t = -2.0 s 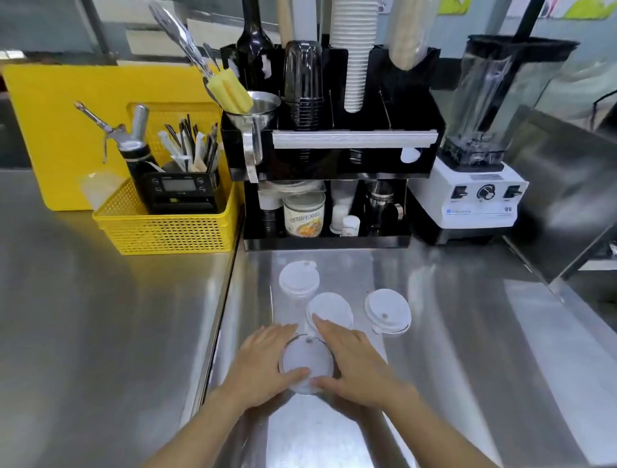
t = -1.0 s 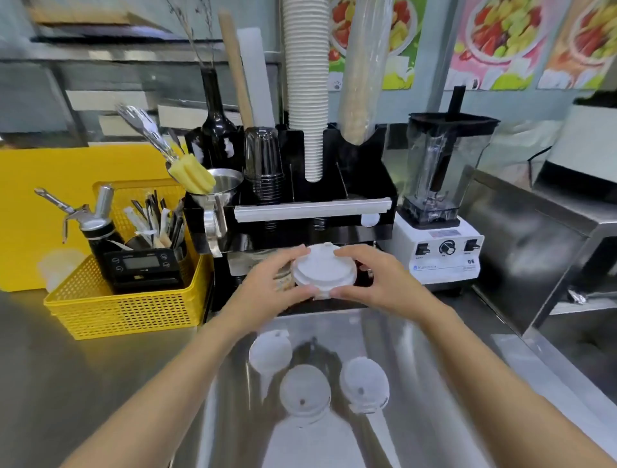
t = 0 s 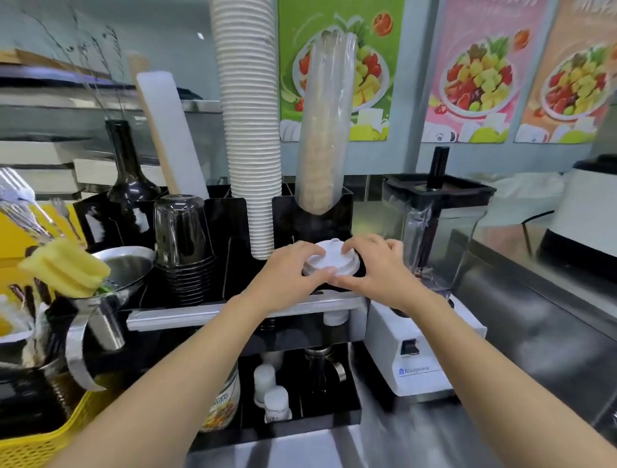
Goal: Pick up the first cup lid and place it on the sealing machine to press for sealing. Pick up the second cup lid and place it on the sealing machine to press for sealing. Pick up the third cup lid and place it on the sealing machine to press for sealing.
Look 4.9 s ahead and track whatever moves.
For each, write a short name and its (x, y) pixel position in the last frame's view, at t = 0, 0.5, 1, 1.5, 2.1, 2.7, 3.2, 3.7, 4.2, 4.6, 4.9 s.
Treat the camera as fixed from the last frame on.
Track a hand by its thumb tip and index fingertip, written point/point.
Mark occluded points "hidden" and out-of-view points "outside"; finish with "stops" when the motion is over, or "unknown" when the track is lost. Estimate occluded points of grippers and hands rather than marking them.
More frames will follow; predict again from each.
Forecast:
white plastic cup lid: (332, 259) (335, 313) (335, 313) (335, 313) (335, 313) (335, 313) (335, 313) (335, 313) hidden hidden hidden
white plastic cup lid: outside outside outside outside outside (344, 356) (332, 258) (331, 270) (333, 305) stops
left hand: (334, 266)/(327, 249) (340, 289)/(332, 265) (291, 397)/(289, 330) outside outside (327, 369)/(323, 320) (322, 260)/(321, 239) (324, 275)/(320, 253) (293, 325)/(286, 278) outside/(230, 429) outside
right hand: (326, 276)/(339, 254) (333, 286)/(338, 264) (332, 376)/(343, 302) outside outside (323, 379)/(347, 321) (322, 262)/(335, 238) (321, 275)/(335, 262) (315, 310)/(325, 255) outside/(254, 413) outside

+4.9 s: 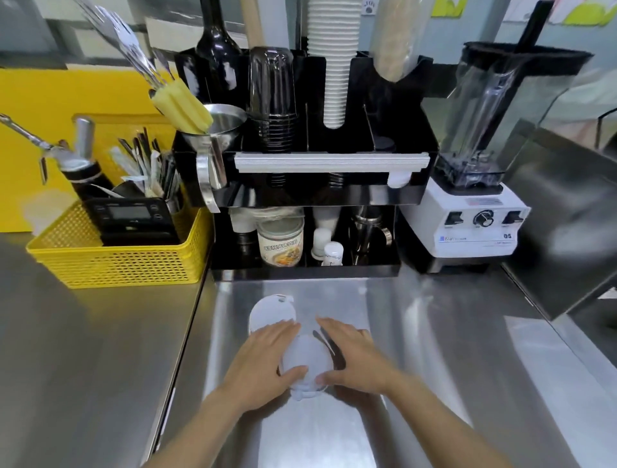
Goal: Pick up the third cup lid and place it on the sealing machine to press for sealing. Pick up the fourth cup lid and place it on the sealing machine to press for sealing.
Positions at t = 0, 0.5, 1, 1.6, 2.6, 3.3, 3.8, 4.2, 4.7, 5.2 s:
white plastic cup lid: (307, 363) (307, 356) (360, 177) (404, 125) (391, 159) (391, 159) (391, 159) (391, 159) hidden hidden
white plastic cup lid: (272, 315) (272, 315) (272, 315) (272, 315) (272, 315) (272, 315) (273, 318) (291, 260) (385, 132) (396, 131)
left hand: (308, 364)/(300, 317) (310, 376)/(297, 328) (360, 198)/(348, 149) (406, 127)/(400, 109) (369, 150)/(361, 127) (282, 286)/(273, 251) (279, 329)/(271, 292) (288, 274)/(277, 235) (385, 146)/(371, 107) (402, 134)/(389, 114)
right hand: (313, 375)/(317, 312) (314, 371)/(315, 326) (368, 195)/(376, 150) (409, 125)/(417, 112) (389, 166)/(391, 161) (311, 288)/(314, 248) (271, 331)/(274, 289) (288, 275)/(290, 234) (390, 147)/(395, 102) (403, 135)/(406, 110)

